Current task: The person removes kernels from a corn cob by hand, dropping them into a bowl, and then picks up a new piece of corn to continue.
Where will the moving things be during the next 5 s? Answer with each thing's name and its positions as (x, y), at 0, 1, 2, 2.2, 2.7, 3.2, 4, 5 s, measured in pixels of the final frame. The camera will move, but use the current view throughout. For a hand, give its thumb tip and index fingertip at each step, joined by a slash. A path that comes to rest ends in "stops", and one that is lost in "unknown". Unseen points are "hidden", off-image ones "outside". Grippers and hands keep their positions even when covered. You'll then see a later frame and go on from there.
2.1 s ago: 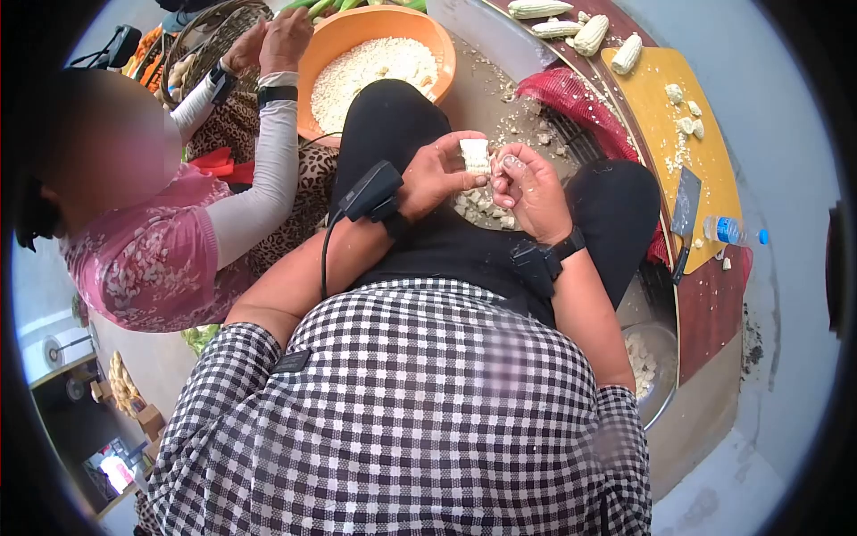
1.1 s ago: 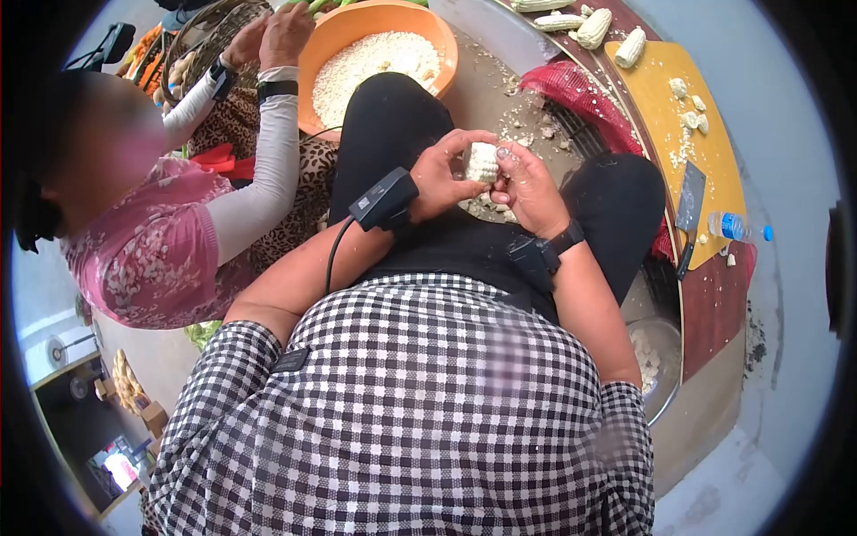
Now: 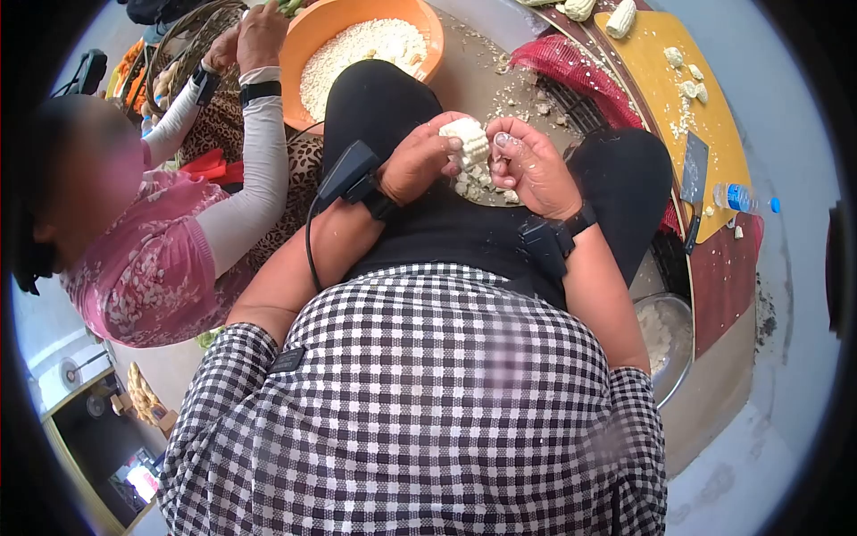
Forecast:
short piece of white corn cob: (467, 141) (454, 125) (463, 148) (461, 147) (467, 159) (461, 153) (469, 161) (454, 162)
left hand: (457, 135)/(477, 128) (449, 118)/(468, 111) (452, 134)/(471, 134) (449, 135)/(468, 130) (460, 152)/(477, 145) (452, 138)/(471, 136) (461, 159)/(478, 145) (445, 162)/(464, 146)
right hand: (501, 139)/(491, 135) (514, 129)/(504, 127) (489, 141)/(481, 145) (492, 139)/(483, 143) (488, 149)/(482, 157) (494, 144)/(486, 145) (492, 149)/(485, 154) (477, 155)/(475, 152)

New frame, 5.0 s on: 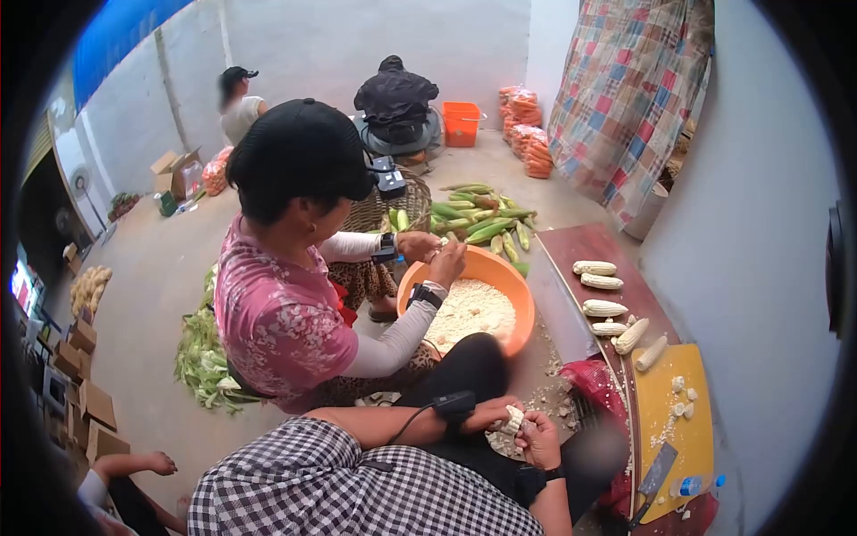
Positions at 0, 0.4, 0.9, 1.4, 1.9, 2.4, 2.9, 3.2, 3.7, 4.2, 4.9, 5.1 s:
left hand: (509, 417)/(521, 414) (513, 409)/(521, 414) (520, 411)/(529, 414) (511, 412)/(521, 407) (512, 405)/(521, 404) (513, 405)/(523, 406) (516, 402)/(525, 406) (514, 400)/(525, 407) (518, 403)/(525, 408) (519, 399)/(524, 402) (516, 409)/(520, 409) (515, 407)/(521, 407)

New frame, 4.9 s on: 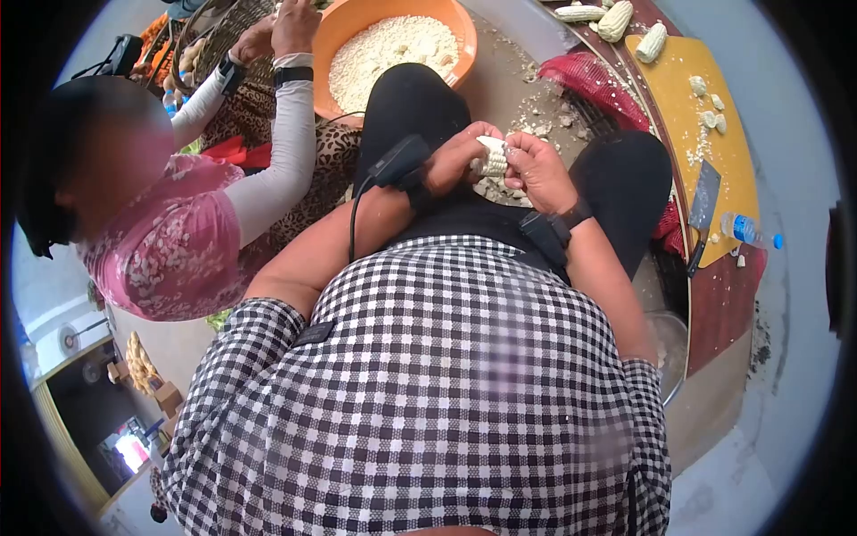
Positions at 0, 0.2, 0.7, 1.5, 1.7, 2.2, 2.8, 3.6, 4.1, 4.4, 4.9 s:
left hand: (490, 147)/(497, 143) (487, 144)/(497, 140) (486, 138)/(496, 139) (491, 143)/(500, 141) (487, 139)/(499, 138) (482, 141)/(497, 140) (485, 134)/(498, 140) stops

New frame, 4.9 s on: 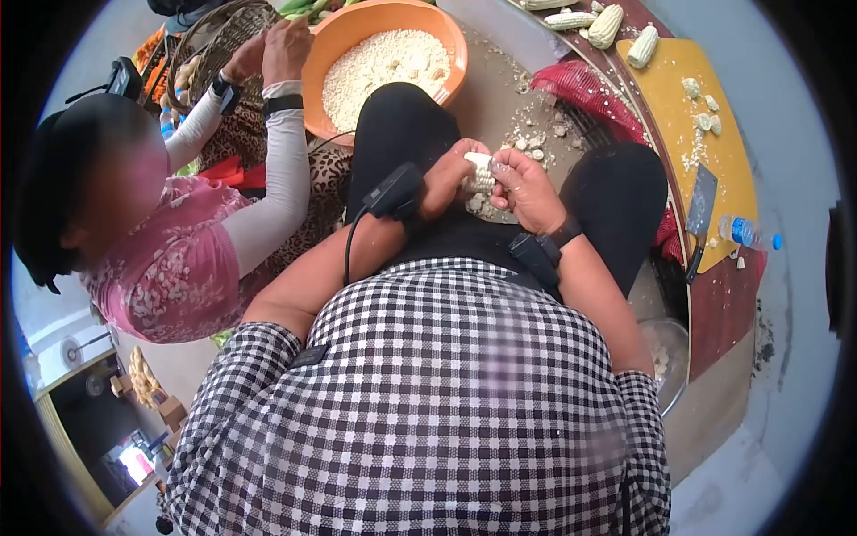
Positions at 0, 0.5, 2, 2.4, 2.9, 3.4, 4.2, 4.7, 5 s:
right hand: (495, 165)/(490, 164) (489, 173)/(490, 167) (491, 161)/(485, 163) (489, 166)/(486, 165) (492, 181)/(494, 177) (489, 172)/(488, 168) (486, 181)/(488, 175) (483, 178)/(478, 174) (483, 180)/(483, 181)

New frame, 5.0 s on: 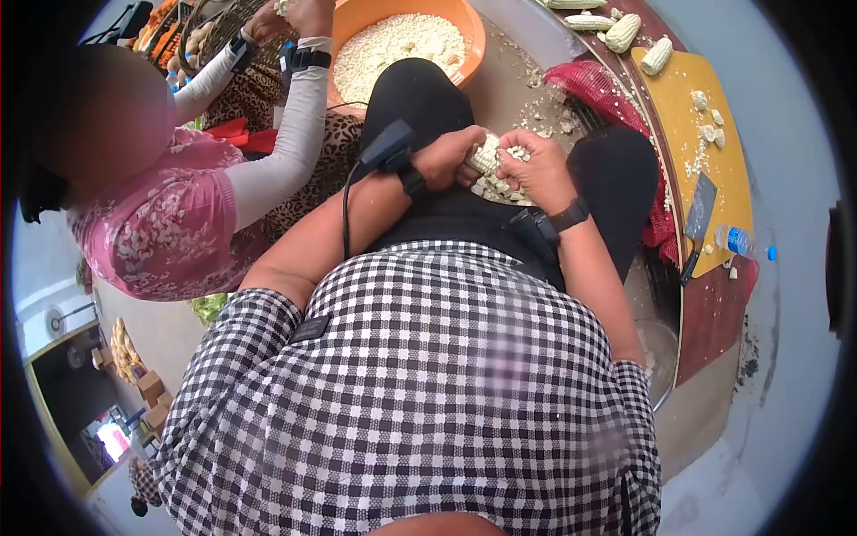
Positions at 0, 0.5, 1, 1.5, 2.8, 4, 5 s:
left hand: (483, 137)/(497, 146) (480, 127)/(499, 135) (476, 121)/(496, 133) (482, 132)/(501, 140) (481, 130)/(498, 129) (478, 137)/(488, 134) (484, 132)/(497, 129)
right hand: (500, 154)/(499, 154) (504, 145)/(500, 141) (510, 141)/(507, 137) (500, 148)/(497, 144) (505, 147)/(502, 140) (498, 149)/(497, 141) (512, 147)/(512, 147)

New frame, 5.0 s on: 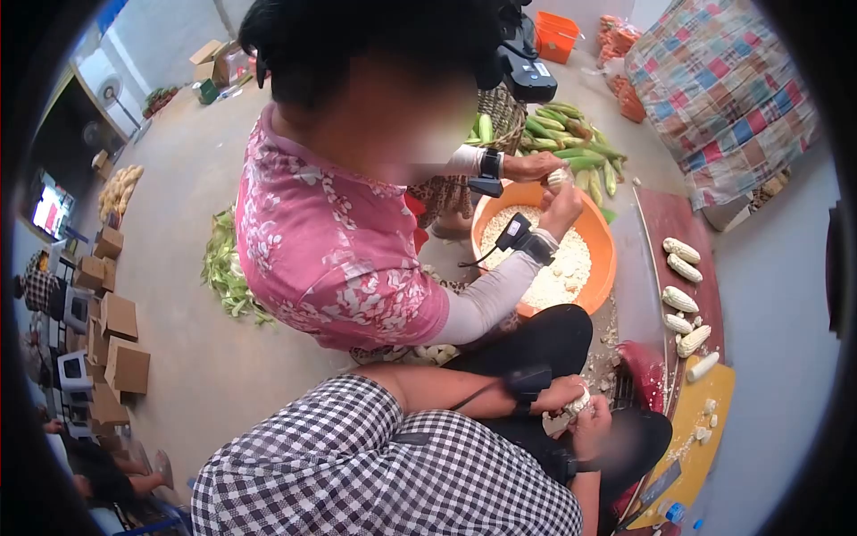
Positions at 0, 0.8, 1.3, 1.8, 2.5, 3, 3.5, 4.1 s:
left hand: (581, 391)/(587, 391) (570, 378)/(570, 381) (578, 391)/(579, 400) (579, 384)/(590, 385) (584, 398)/(585, 397) (582, 397)/(588, 387) (581, 410)/(587, 394) (581, 417)/(596, 390)
right hand: (585, 405)/(584, 406) (572, 397)/(574, 387) (577, 408)/(576, 410) (593, 414)/(595, 412) (587, 402)/(579, 400) (597, 401)/(590, 401) (594, 406)/(584, 408) (590, 407)/(584, 404)

